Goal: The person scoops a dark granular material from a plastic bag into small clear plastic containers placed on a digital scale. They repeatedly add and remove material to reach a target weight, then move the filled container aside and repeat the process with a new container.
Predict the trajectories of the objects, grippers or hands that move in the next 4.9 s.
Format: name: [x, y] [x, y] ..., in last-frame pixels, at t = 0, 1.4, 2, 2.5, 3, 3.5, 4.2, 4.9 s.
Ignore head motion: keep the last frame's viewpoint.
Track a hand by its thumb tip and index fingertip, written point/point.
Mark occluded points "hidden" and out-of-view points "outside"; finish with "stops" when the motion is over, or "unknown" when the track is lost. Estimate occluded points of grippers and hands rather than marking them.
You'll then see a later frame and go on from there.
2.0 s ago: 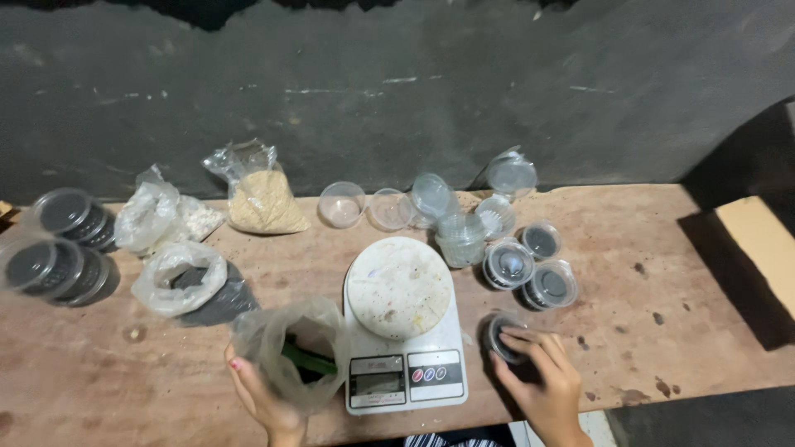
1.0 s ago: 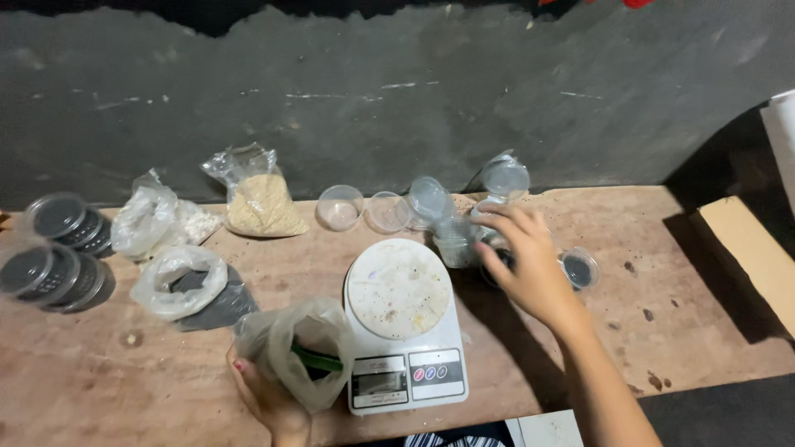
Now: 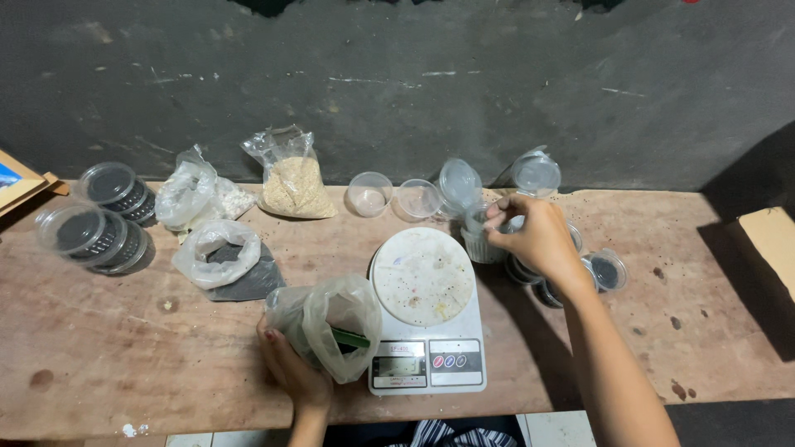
clear plastic bag of dark granules: [327, 325] [326, 326] [325, 327] [324, 328] [324, 326] [338, 343] [374, 341] [393, 332]
small clear cup with hinged lid: [483, 228] [487, 227] [491, 215] [512, 307] [506, 318] [513, 325] stops
left hand: [264, 333]/[275, 306] [263, 335]/[276, 309] [263, 334]/[277, 310] [267, 333]/[278, 307] [269, 331]/[281, 305] [294, 340]/[288, 321] [318, 331]/[316, 304] [333, 312]/[336, 275]
right hand: [494, 234]/[492, 221] [511, 232]/[497, 217] [505, 240]/[503, 221] [508, 330]/[514, 323] [490, 338]/[498, 319] [449, 362]/[444, 334] [405, 332]/[411, 332] [426, 335]/[434, 341]

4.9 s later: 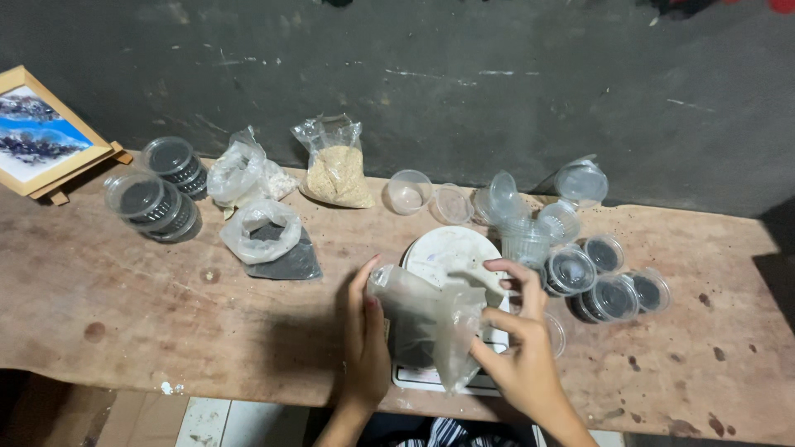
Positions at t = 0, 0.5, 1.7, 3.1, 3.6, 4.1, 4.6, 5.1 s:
clear plastic bag of dark granules: [426, 325] [452, 320] [447, 317] [364, 300] [361, 303] [376, 314] [401, 354] [403, 349]
green plastic spoon: hidden hidden [571, 341] [367, 288] [365, 290] [391, 297] [424, 321] [472, 357]
small clear cup with hinged lid: [549, 335] [549, 335] [549, 335] [522, 308] [463, 268] stops
left hand: [370, 299]/[374, 263] [398, 303]/[403, 273] [396, 299]/[404, 282] [374, 297]/[350, 263] [333, 291]/[346, 277] [324, 290]/[339, 268] [345, 334]/[350, 305] [342, 333]/[343, 305]
right hand: [459, 332]/[466, 339] [491, 338]/[486, 334] [583, 352]/[599, 359] [505, 329]/[549, 279] [448, 287]/[484, 238] [452, 316]/[455, 285] [435, 367]/[441, 349] [482, 359]/[480, 358]

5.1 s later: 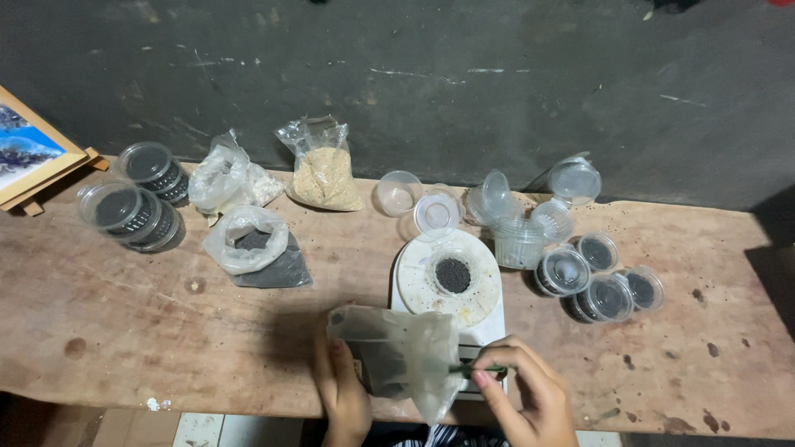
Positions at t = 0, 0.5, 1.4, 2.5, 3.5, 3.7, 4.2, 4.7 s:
clear plastic bag of dark granules: [397, 358] [405, 357] [395, 313] [380, 318] [406, 321] [395, 309] [382, 321] [380, 322]
green plastic spoon: [467, 369] [474, 340] [485, 293] [441, 310] [464, 313] [480, 287] [481, 265] [488, 262]
left hand: [334, 343]/[334, 313] [345, 344]/[352, 310] [335, 309]/[334, 281] [342, 302]/[349, 283] [346, 311]/[345, 280] [338, 304]/[342, 275] [317, 315]/[324, 283] [315, 316]/[320, 285]
right hand: [477, 371]/[475, 370] [465, 382]/[464, 381] [533, 308]/[526, 304] [491, 331]/[486, 324] [498, 325]/[494, 319] [522, 303]/[517, 297] [509, 289]/[515, 280] [528, 283]/[520, 285]

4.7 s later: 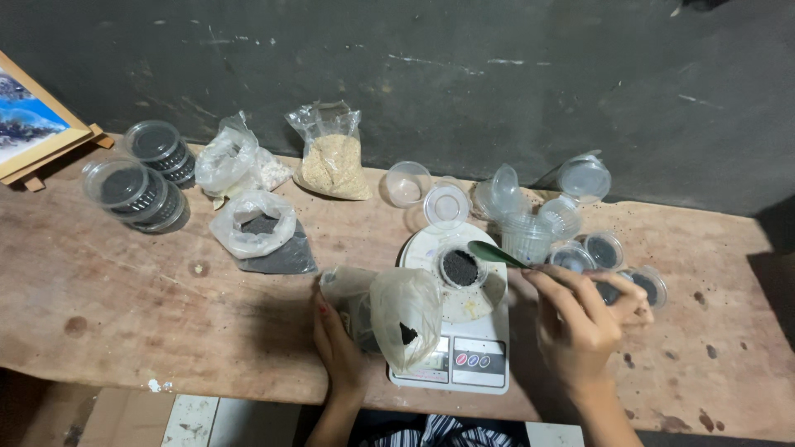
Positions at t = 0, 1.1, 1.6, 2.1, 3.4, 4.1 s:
clear plastic bag of dark granules: [385, 313] [408, 313] [390, 306] [387, 311] [410, 315] [374, 299]
green plastic spoon: [498, 256] [460, 306] [493, 260] [505, 253] [450, 320] [495, 259]
left hand: [320, 305]/[325, 274] [344, 303]/[349, 275] [327, 300]/[328, 271] [323, 304]/[325, 275] [347, 300]/[352, 275] [314, 294]/[337, 283]
right hand: [538, 278]/[530, 280] [481, 316]/[478, 307] [538, 273]/[529, 274] [558, 273]/[544, 268] [471, 324]/[465, 320] [540, 272]/[534, 271]

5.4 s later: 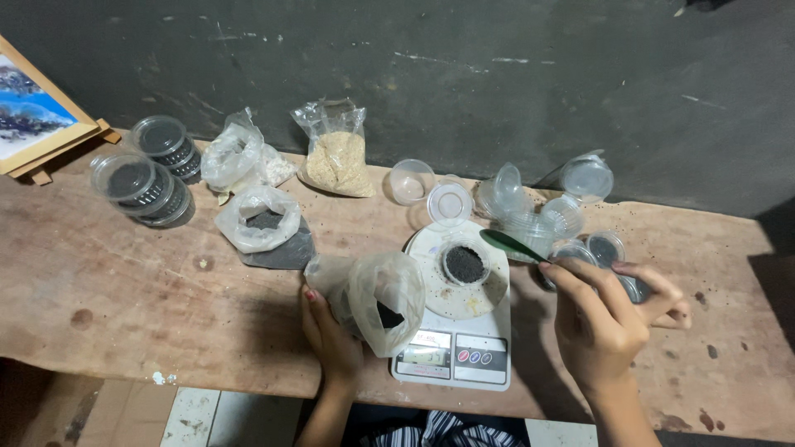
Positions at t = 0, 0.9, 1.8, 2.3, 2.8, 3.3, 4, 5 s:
clear plastic bag of dark granules: [370, 299] [404, 304] [383, 298] [376, 300] [379, 300] [385, 304] [395, 309] [387, 303]
green plastic spoon: [513, 246] [450, 310] [495, 252] [507, 248] [483, 273] [433, 307] [440, 319] [506, 249]
left hand: [307, 292]/[325, 267] [340, 292]/[346, 267] [322, 287]/[340, 268] [314, 290]/[336, 276] [315, 288]/[338, 271] [320, 292]/[330, 265] [328, 295]/[337, 270] [319, 296]/[330, 272]
right hand: [569, 271]/[545, 272] [467, 318]/[461, 316] [544, 270]/[533, 267] [555, 265]/[537, 274] [536, 290]/[529, 273] [471, 312]/[472, 311] [450, 317]/[441, 312] [543, 266]/[537, 262]

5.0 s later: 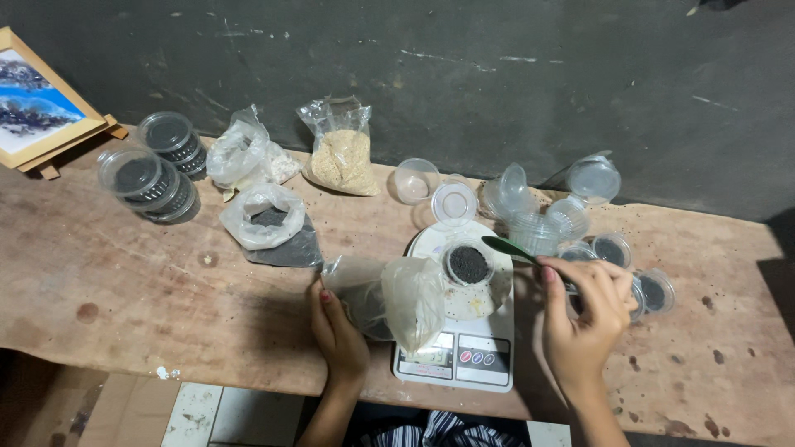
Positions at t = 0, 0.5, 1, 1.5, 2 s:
clear plastic bag of dark granules: [390, 302] [387, 301] [373, 300] [372, 302] [365, 304]
green plastic spoon: [511, 250] [417, 321] [397, 317] [399, 318] [386, 320]
small clear cup with hinged lid: [467, 264] [467, 264] [467, 264] [472, 267] [565, 337]
left hand: [323, 293]/[334, 269] [322, 291]/[337, 269] [310, 295]/[320, 268] [310, 295]/[321, 270] [311, 297]/[328, 288]
right hand: [548, 267]/[542, 262] [448, 332]/[441, 280] [451, 311]/[497, 226] [459, 288]/[492, 230] [532, 355]/[586, 305]

